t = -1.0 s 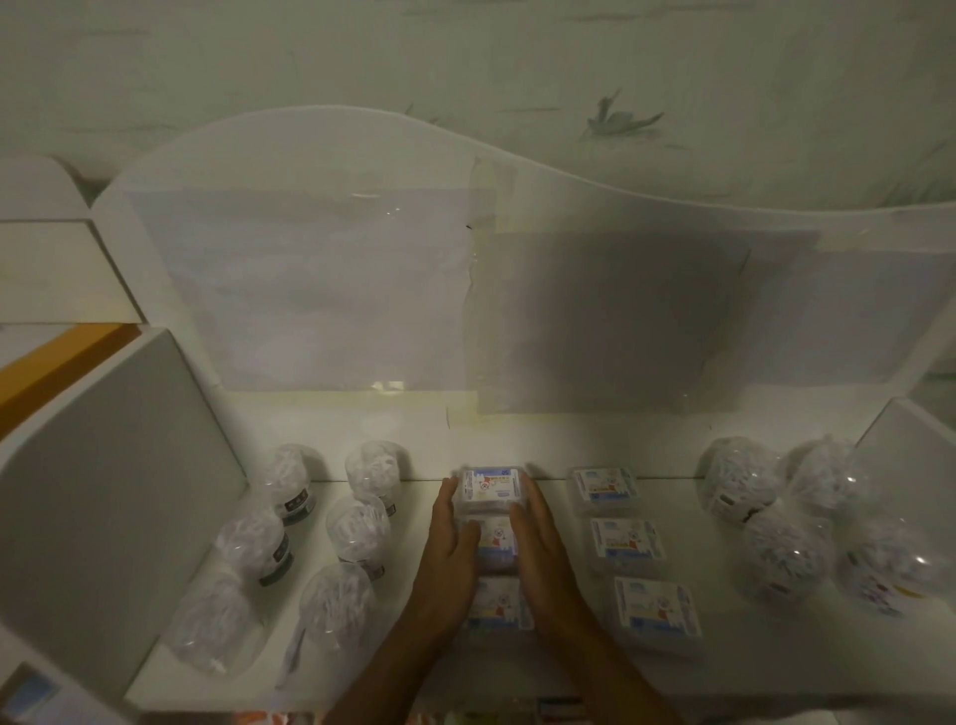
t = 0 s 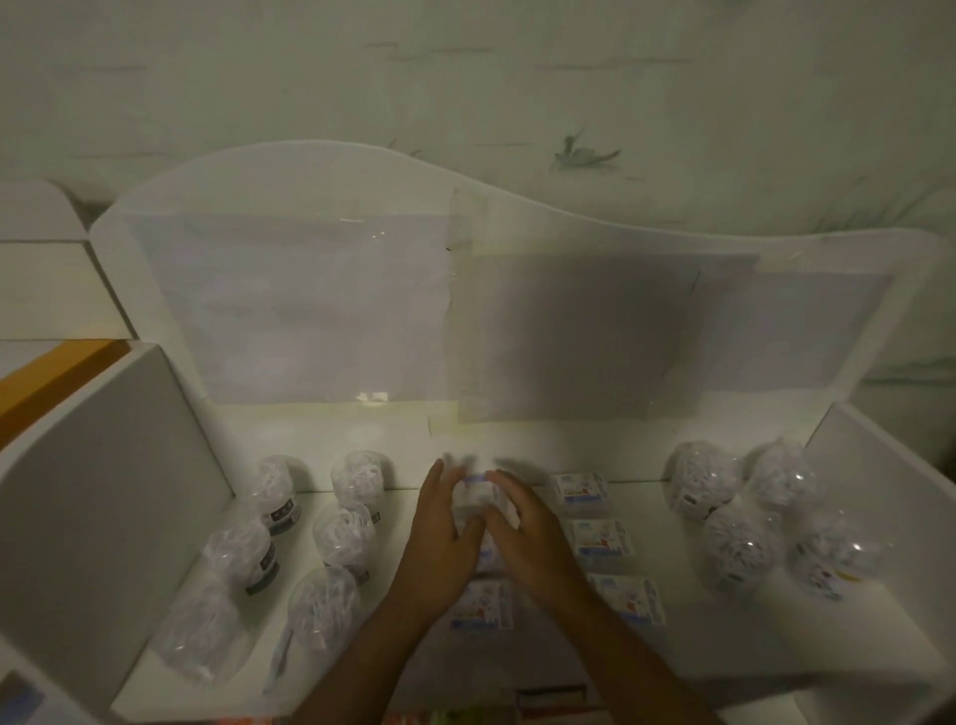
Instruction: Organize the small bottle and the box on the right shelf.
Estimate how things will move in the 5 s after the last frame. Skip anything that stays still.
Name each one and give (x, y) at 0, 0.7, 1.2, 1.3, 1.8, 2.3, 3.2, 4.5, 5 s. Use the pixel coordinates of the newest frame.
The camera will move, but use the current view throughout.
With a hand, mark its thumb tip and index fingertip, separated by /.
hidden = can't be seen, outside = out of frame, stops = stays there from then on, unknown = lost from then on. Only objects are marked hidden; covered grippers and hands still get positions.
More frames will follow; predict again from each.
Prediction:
clear plastic box with blue and white label: (627, 601) (627, 601) (613, 598) (608, 598) (606, 602) (602, 601) (599, 601) (588, 602) (588, 602)
left hand: (478, 503)/(470, 458) (589, 531)/(559, 488) (595, 528)/(568, 486) (588, 528)/(559, 485) (589, 538)/(550, 489) (586, 534)/(553, 487) (577, 528)/(553, 484) (692, 482)/(670, 453) unknown
right hand: (485, 497)/(485, 466) (609, 524)/(609, 492) (601, 529)/(605, 484) (597, 530)/(601, 486) (594, 530)/(600, 484) (588, 523)/(595, 479) (593, 525)/(599, 488) (742, 475)/(763, 444) unknown

